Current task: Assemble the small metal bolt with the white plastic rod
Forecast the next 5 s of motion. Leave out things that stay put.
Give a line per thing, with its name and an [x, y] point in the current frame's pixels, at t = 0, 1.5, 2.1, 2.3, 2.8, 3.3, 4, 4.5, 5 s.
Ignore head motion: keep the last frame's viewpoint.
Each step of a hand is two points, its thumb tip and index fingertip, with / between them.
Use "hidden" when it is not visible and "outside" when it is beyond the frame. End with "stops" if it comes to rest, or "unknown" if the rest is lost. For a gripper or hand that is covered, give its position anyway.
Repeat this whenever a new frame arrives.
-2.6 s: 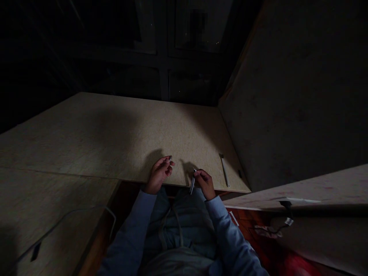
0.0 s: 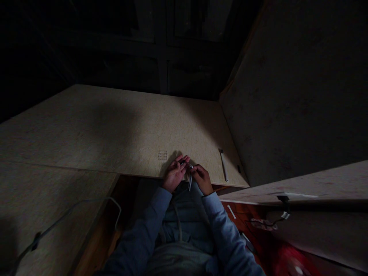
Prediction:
dark razor head: [185, 164] [189, 174] [189, 173] [189, 174] stops
left hand: [182, 163]/[182, 157] [185, 182]/[185, 165] [188, 183]/[187, 167] [188, 184]/[188, 167] [187, 183]/[189, 167] [187, 181]/[188, 167] [185, 184]/[187, 168] [189, 186]/[192, 169] [187, 182]/[188, 168]
right hand: [191, 170]/[192, 173] [195, 185]/[192, 178] [195, 184]/[192, 178] [194, 185]/[191, 179] [192, 185]/[190, 179] [194, 184]/[191, 179] [195, 186]/[192, 182] [194, 185]/[192, 182] [194, 183]/[192, 181]

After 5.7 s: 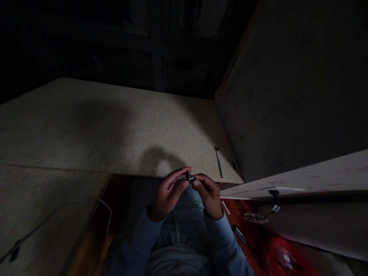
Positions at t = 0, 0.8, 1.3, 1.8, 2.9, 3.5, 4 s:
metal razor handle: [192, 179] [192, 177] [188, 181] [185, 185] [182, 181] [191, 181] [214, 172]
dark razor head: [188, 176] [188, 175] [183, 173] [178, 172] [174, 169] [184, 169] [211, 159]
left hand: [188, 182]/[188, 169] [188, 181]/[185, 168] [180, 177]/[181, 167] [175, 174]/[177, 168] [171, 171]/[174, 166] [184, 175]/[182, 170] [188, 166]/[188, 165]
right hand: [194, 181]/[192, 179] [194, 181]/[190, 178] [190, 187]/[185, 179] [185, 189]/[181, 182] [184, 184]/[180, 179] [193, 185]/[188, 180] [215, 173]/[213, 172]

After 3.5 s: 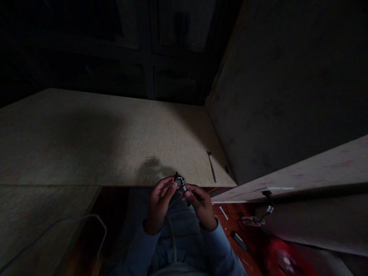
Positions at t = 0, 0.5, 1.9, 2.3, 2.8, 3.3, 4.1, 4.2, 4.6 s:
metal razor handle: [185, 189] [207, 177] [204, 164] stops
dark razor head: [177, 176] [203, 164] [201, 156] stops
clear plastic cartridge case: [151, 163] [151, 163] [151, 163] [151, 163] [151, 163] [151, 161] [177, 170] [182, 170] [184, 173]
left hand: [176, 183]/[175, 177] [181, 173]/[181, 172] [176, 175]/[181, 175] [176, 177]/[181, 176] [167, 173]/[171, 171] [155, 166]/[151, 155] [180, 174]/[177, 161] [182, 176]/[181, 163] [181, 179]/[181, 165]
right hand: [186, 192]/[182, 187] [208, 178]/[206, 177] [203, 163]/[204, 165] [205, 167]/[204, 166] [183, 175]/[180, 174] [183, 176]/[181, 174] [185, 174]/[184, 166] [183, 176]/[186, 164] [181, 178]/[186, 163]

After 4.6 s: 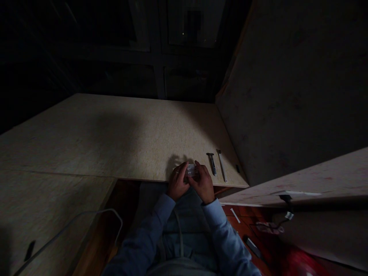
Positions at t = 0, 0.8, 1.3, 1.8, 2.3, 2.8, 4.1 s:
left hand: [188, 176]/[188, 162] [189, 174]/[191, 173] stops
right hand: [188, 174]/[194, 161] [230, 161]/[231, 157] [228, 161]/[231, 158] [224, 172]/[219, 172] [186, 167]/[184, 168] stops

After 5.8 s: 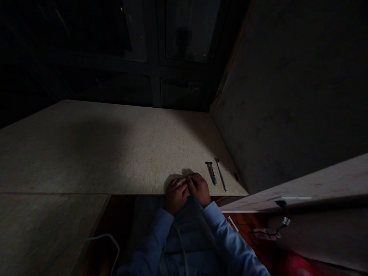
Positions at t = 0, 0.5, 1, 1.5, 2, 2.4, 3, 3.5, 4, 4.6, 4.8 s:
clear plastic cartridge case: hidden hidden hidden hidden hidden hidden hidden hidden [182, 186] [167, 185] [165, 182]
razor cartridge with teal strip: [236, 177] hidden hidden hidden hidden hidden hidden hidden [210, 163] [171, 187] [166, 186]
left hand: [187, 187]/[191, 184] [187, 186]/[190, 185] [187, 186]/[191, 185] [188, 186]/[191, 185] [188, 186]/[191, 185] [188, 186]/[191, 185] [188, 186]/[191, 185] [188, 186]/[191, 185] [189, 183]/[189, 181] [170, 185]/[169, 183] [164, 184]/[164, 183]
right hand: [189, 178]/[186, 179] [226, 175]/[225, 170] [237, 182]/[232, 173] [237, 181]/[235, 180] [234, 178]/[232, 178] [234, 168]/[227, 165] [233, 171]/[224, 166] [231, 171]/[224, 162] [216, 176]/[213, 166] [172, 193]/[166, 182] [169, 193]/[164, 178]

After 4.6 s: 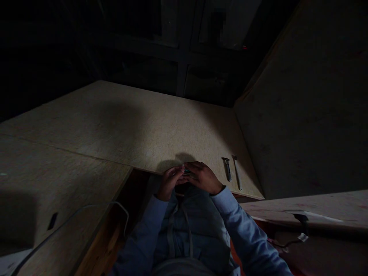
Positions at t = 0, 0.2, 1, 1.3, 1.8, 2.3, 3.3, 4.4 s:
right hand: [186, 178]/[181, 166] [183, 176]/[180, 162] [186, 171]/[186, 163] [186, 171]/[183, 170] [184, 171]/[182, 170] [184, 172]/[181, 172] [185, 174]/[185, 168] [190, 168]/[188, 164]

